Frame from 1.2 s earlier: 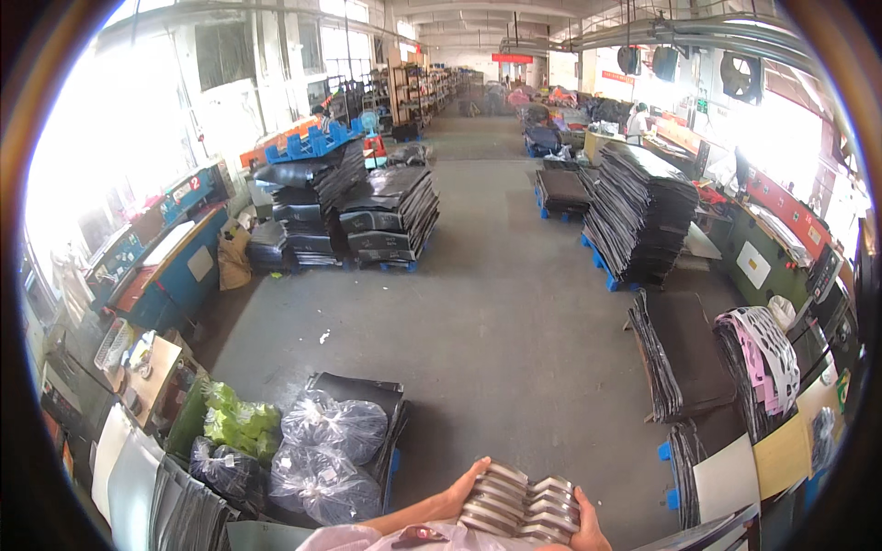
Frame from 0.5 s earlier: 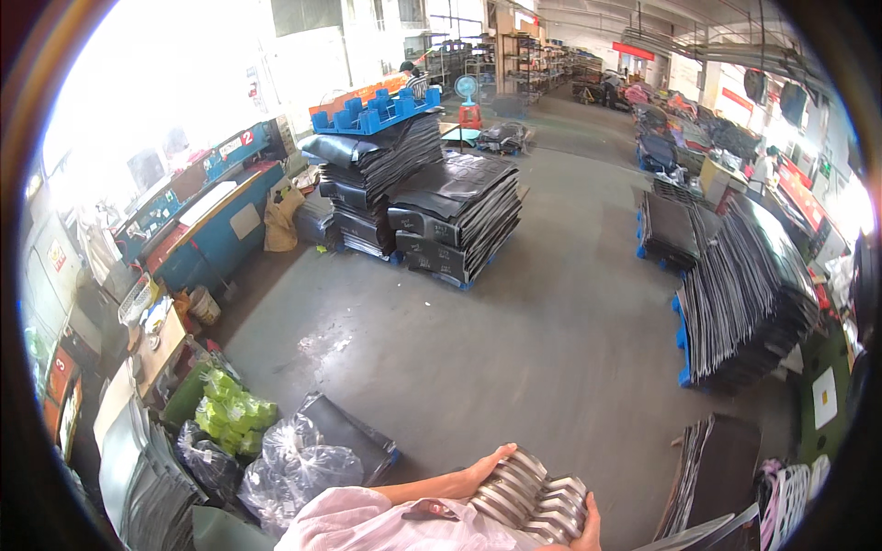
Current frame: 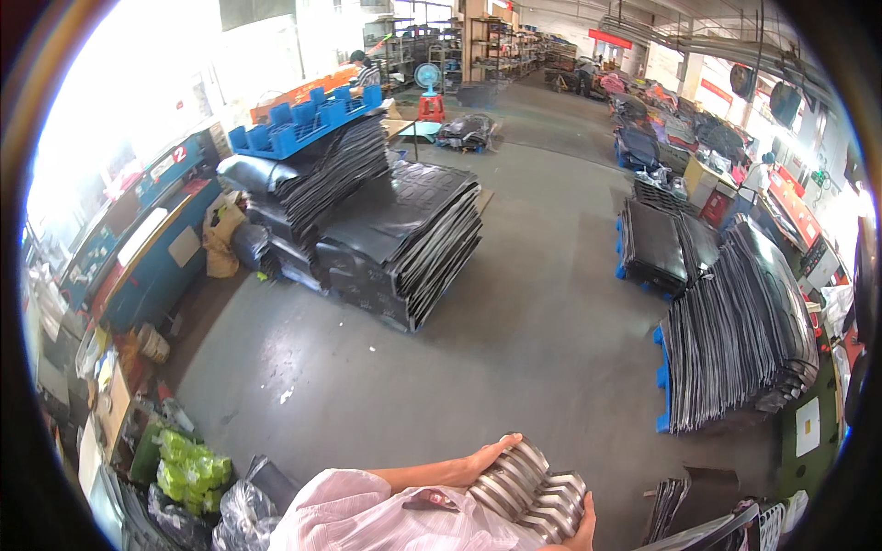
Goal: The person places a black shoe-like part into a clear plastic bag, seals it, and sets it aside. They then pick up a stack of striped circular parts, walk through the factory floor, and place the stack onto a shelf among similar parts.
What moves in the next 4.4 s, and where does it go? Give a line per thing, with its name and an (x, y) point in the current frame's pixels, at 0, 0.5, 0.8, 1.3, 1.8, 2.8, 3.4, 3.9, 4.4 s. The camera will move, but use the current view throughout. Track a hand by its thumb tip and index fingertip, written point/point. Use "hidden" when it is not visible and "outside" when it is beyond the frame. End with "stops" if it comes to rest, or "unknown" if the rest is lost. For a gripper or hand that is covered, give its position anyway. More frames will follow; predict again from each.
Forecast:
stack of striped metal parts: (531, 493) (552, 337) (548, 259) (555, 199) (549, 162) (548, 122) (546, 108) (542, 97) (542, 94)
left hand: (516, 436)/(521, 459) (531, 294)/(539, 320) (528, 230)/(536, 253) (543, 184)/(549, 197) (534, 146)/(541, 159) (543, 110)/(546, 119) (541, 98)/(544, 105) (537, 90)/(540, 95) (536, 88)/(539, 93)
right hand: (591, 491)/(563, 485) (599, 328)/(579, 331) (581, 253)/(566, 256) (576, 190)/(565, 193) (570, 161)/(562, 165) (560, 124)/(556, 128) (557, 110)/(553, 114) (552, 99)/(549, 103) (552, 95)/(549, 97)

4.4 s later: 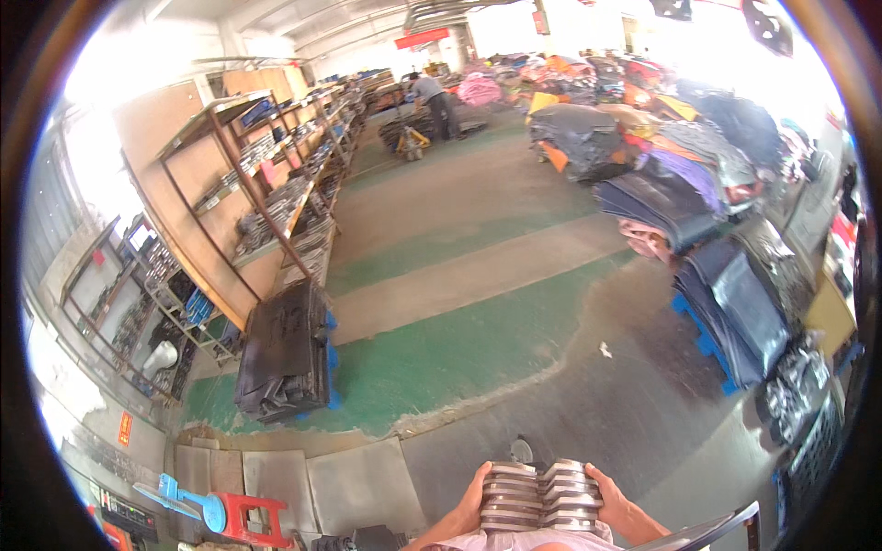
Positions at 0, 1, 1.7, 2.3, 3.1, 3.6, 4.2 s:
stack of striped metal parts: (540, 497) (429, 257) (397, 196) (390, 164) (374, 145) (371, 136) (368, 129)
left hand: (487, 461)/(510, 472) (399, 242)/(417, 252) (377, 188)/(388, 198) (374, 158)/(384, 162) (363, 140)/(370, 145) (360, 134)/(367, 137) (360, 128)/(365, 130)
right hand: (587, 465)/(573, 476) (459, 236)/(452, 248) (417, 183)/(414, 192) (407, 156)/(404, 163) (387, 138)/(385, 144) (382, 132)/(381, 137) (377, 125)/(376, 129)

